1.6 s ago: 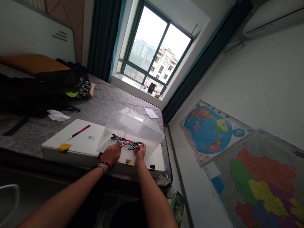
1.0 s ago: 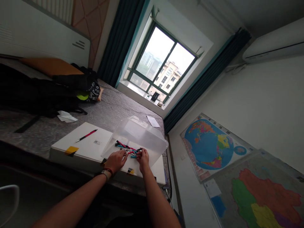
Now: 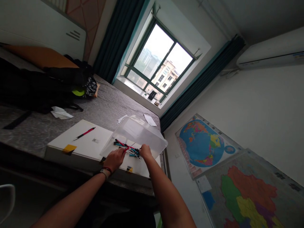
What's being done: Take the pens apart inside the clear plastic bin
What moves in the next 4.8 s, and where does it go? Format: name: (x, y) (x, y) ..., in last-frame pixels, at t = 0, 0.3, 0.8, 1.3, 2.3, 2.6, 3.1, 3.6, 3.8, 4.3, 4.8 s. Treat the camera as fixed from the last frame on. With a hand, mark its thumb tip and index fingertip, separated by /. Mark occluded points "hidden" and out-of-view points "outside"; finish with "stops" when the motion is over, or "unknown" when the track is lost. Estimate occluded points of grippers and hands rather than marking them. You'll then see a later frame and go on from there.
red pen with black grip: (125, 150) (127, 150) (127, 149) (128, 149) (127, 148) (127, 149) (128, 150) (131, 154) (131, 155) (131, 155) (134, 155)
left hand: (125, 152)/(124, 152) (126, 152)/(125, 152) (125, 152)/(125, 152) (125, 153)/(124, 152) (125, 153)/(125, 153) (126, 153)/(124, 152) (126, 153)/(125, 153) (127, 155)/(128, 154) (127, 155)/(128, 154) (126, 155)/(128, 153) (129, 154)/(133, 154)
right hand: (141, 150)/(140, 150) (138, 148)/(138, 148) (134, 143)/(135, 145) (143, 138)/(142, 141) (134, 144)/(133, 144) (143, 141)/(143, 143) (136, 148)/(137, 147) (137, 152)/(132, 156) (138, 153)/(135, 155) (137, 153)/(134, 159) (139, 152)/(134, 158)

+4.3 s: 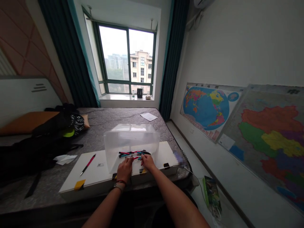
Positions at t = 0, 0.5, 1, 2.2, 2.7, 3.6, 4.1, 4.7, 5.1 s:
red pen with black grip: (136, 158) (139, 157) (141, 154) hidden hidden hidden hidden hidden hidden
left hand: (132, 161)/(133, 158) (134, 159)/(138, 157) (136, 153)/(140, 151) (139, 157)/(142, 156) (141, 158)/(144, 157) (130, 152)/(128, 154) (139, 158)/(140, 156) (141, 159)/(142, 158) (142, 159)/(141, 159)
right hand: (141, 154)/(140, 160) (143, 152)/(141, 159) (144, 151)/(142, 157) (139, 158)/(139, 156) (139, 160)/(139, 156) (140, 156)/(140, 154) (140, 156)/(140, 156) (143, 152)/(140, 158) (143, 151)/(139, 158)

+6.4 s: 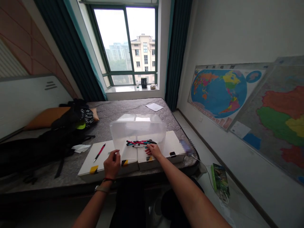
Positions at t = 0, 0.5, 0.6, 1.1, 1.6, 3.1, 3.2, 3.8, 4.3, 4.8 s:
red pen with black grip: (100, 152) (100, 151) (100, 151) (104, 152) (104, 153) (139, 144) (139, 144) (139, 146) stops
left hand: (118, 153)/(118, 151) (105, 152)/(103, 150) (106, 153)/(104, 151) (107, 153)/(106, 148) (108, 157)/(107, 149) (137, 146)/(139, 145) stops
right hand: (147, 143)/(146, 148) (141, 155)/(144, 152) (141, 156)/(143, 153) (139, 151)/(141, 149) (140, 147)/(141, 148) (145, 137)/(146, 147) (145, 138)/(146, 147) (143, 141)/(145, 147) stops

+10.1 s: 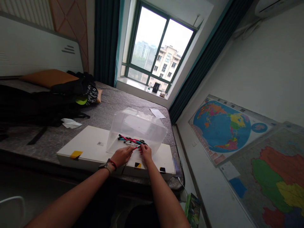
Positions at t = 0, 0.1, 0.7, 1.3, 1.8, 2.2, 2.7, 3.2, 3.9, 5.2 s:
right hand: (142, 144)/(141, 148) (142, 144)/(140, 148) (137, 146)/(136, 149) (139, 145)/(137, 153) (137, 146)/(137, 152) (137, 146)/(137, 152) (139, 146)/(137, 151) (139, 146)/(137, 151) (140, 146)/(140, 146) (139, 145)/(137, 150)

